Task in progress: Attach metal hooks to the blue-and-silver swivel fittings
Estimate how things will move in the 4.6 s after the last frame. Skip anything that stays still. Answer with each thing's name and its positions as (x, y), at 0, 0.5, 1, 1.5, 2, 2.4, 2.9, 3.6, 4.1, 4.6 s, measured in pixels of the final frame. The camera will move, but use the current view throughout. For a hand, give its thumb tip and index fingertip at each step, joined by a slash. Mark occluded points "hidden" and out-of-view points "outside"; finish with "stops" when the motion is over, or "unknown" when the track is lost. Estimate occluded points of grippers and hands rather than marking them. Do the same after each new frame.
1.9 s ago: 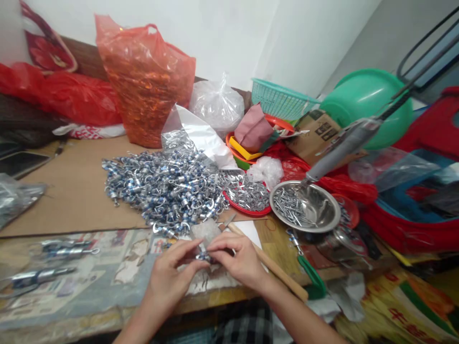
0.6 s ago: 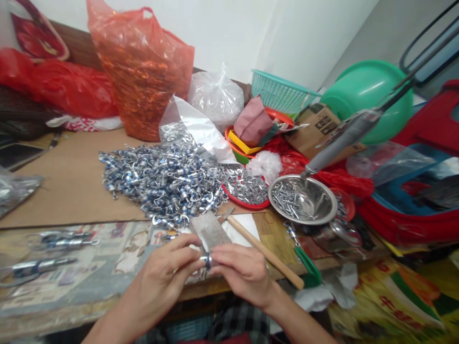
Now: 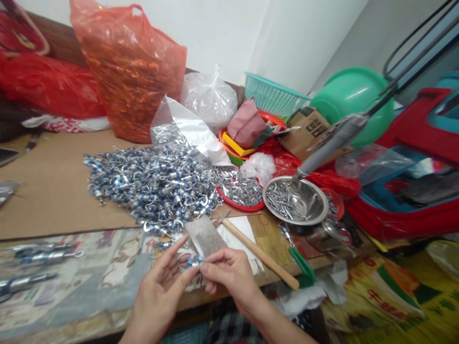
wooden-handled hammer: (255, 249) (255, 249) (255, 249) (255, 249) (255, 249) (255, 249) (255, 249) (255, 249) (254, 249) (259, 275)
left hand: (196, 265)/(184, 238) (198, 255)/(190, 228) (195, 252)/(180, 222) (197, 253)/(182, 222) stops
right hand: (201, 268)/(203, 268) (242, 193)/(238, 191) (240, 189)/(238, 187) (203, 254)/(201, 260) (197, 247)/(193, 252) (196, 249)/(189, 250) (200, 248)/(196, 249) (210, 242)/(206, 236) (246, 250)/(241, 235) (252, 276)/(230, 255)

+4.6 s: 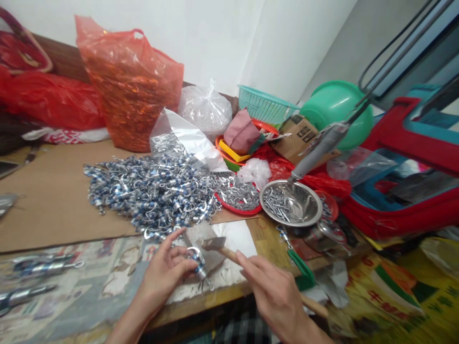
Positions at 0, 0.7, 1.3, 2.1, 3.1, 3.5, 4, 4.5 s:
wooden-handled hammer: (258, 275) (256, 255) stops
blue-and-silver swivel fitting with hook: (199, 269) (204, 260) (204, 257) (199, 255) (195, 261) (201, 256) (204, 261) (203, 261)
left hand: (199, 257)/(185, 229) (201, 258)/(201, 260) (198, 258)/(201, 253) (198, 259)/(203, 252) (194, 261)/(183, 240) (199, 251)/(187, 230) (203, 254)/(190, 225) (202, 255)/(189, 226)
right hand: (252, 277)/(231, 257) (245, 202)/(241, 199) (218, 231)/(213, 234) (205, 252)/(198, 258) (196, 279)/(198, 255) (208, 281)/(207, 248) (242, 203)/(243, 200) (235, 210)/(232, 213)

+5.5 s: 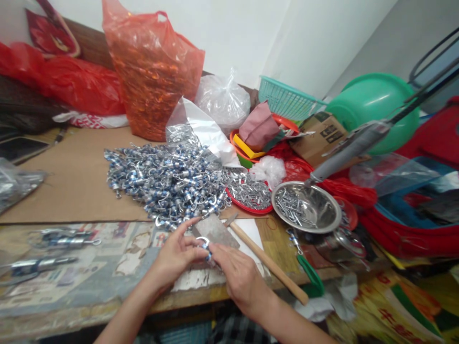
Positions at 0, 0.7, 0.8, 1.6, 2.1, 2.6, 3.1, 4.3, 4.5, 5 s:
blue-and-silver swivel fitting with hook: (208, 252) (211, 255) (210, 255) (211, 257) (215, 252) (214, 248) (218, 251) (207, 250) (206, 250) (212, 256)
left hand: (209, 250)/(200, 220) (209, 250)/(198, 219) (210, 249)/(199, 219) (209, 249)/(205, 226) (211, 250)/(216, 250) (211, 252)/(211, 237) (210, 252)/(215, 250) (208, 257)/(200, 232) (209, 253)/(196, 228) (212, 249)/(198, 219)
right hand: (221, 267)/(207, 252) (249, 247)/(248, 238) (253, 246)/(250, 240) (249, 253)/(245, 233) (252, 200)/(250, 199) (235, 220)/(231, 224) (221, 258)/(221, 240) (211, 260)/(211, 253) (232, 220)/(229, 219) (248, 201)/(243, 198)

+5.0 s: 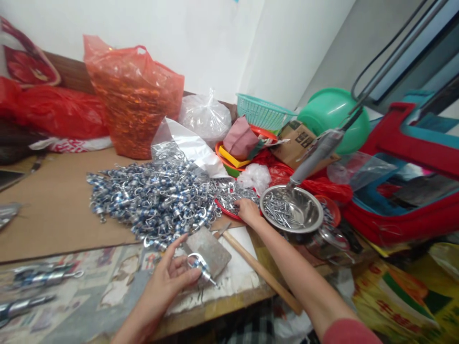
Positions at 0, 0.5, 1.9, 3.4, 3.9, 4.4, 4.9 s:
wooden-handled hammer: (255, 265) (255, 265) (253, 262) (249, 256) (261, 265) stops
blue-and-silver swivel fitting with hook: (203, 270) (204, 272) (204, 271) (3, 291) stops
blue-and-silver swivel fitting with hook: (160, 260) (160, 260) (160, 260) (160, 260) (168, 264) (201, 264) (197, 268)
left hand: (202, 263)/(187, 234) (201, 264)/(189, 237) (201, 266)/(189, 240) (106, 271)/(104, 256) (166, 266)/(165, 263) (193, 267)/(195, 266) (194, 270)/(200, 263)
right hand: (238, 210)/(233, 207) (214, 244)/(209, 248) (241, 252)/(240, 241) (244, 232)/(239, 227) (232, 204)/(230, 204) (222, 224)/(220, 224) (204, 267)/(202, 258)

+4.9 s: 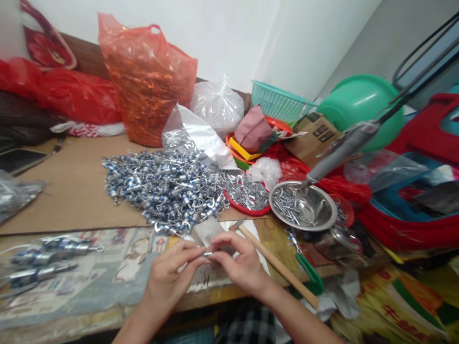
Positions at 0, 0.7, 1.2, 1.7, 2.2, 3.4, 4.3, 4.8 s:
wooden-handled hammer: (271, 258) (271, 258) (271, 258) (271, 258) (271, 258) (271, 258) (267, 255) (261, 269)
blue-and-silver swivel fitting with hook: (207, 254) (211, 256) (213, 269) (211, 263) stops
left hand: (203, 257)/(208, 250) (199, 261)/(209, 255) (205, 261)/(211, 267) (207, 257)/(197, 233) (212, 256)/(198, 224) stops
right hand: (213, 254)/(211, 245) (216, 267)/(210, 260) (211, 275)/(214, 265) (237, 222)/(233, 225) (247, 201)/(249, 196) (218, 252)/(206, 254) (260, 249)/(257, 242) (259, 277)/(242, 255)

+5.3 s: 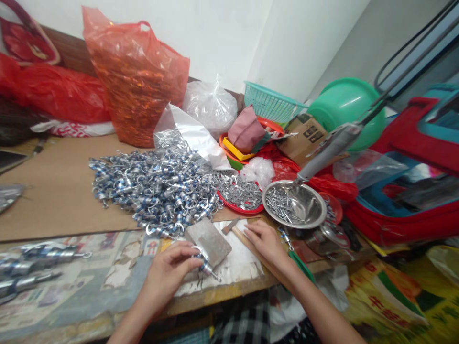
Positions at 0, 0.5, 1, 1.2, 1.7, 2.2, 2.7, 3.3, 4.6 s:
blue-and-silver swivel fitting with hook: (204, 266) (204, 259) (201, 249) (204, 250) (205, 251) (201, 252) (202, 261) stops
left hand: (201, 257)/(201, 255) (203, 257)/(207, 255) (204, 255)/(204, 238) (204, 254)/(207, 252) (203, 252)/(204, 257) (204, 253)/(199, 235) (202, 254)/(190, 224) stops
right hand: (247, 228)/(242, 224) (244, 194)/(241, 195) (206, 251)/(212, 238) (210, 251)/(214, 236) (221, 257)/(207, 257) (234, 211)/(229, 212) (244, 196)/(241, 193) (205, 249)/(203, 254) (254, 258)/(244, 235)

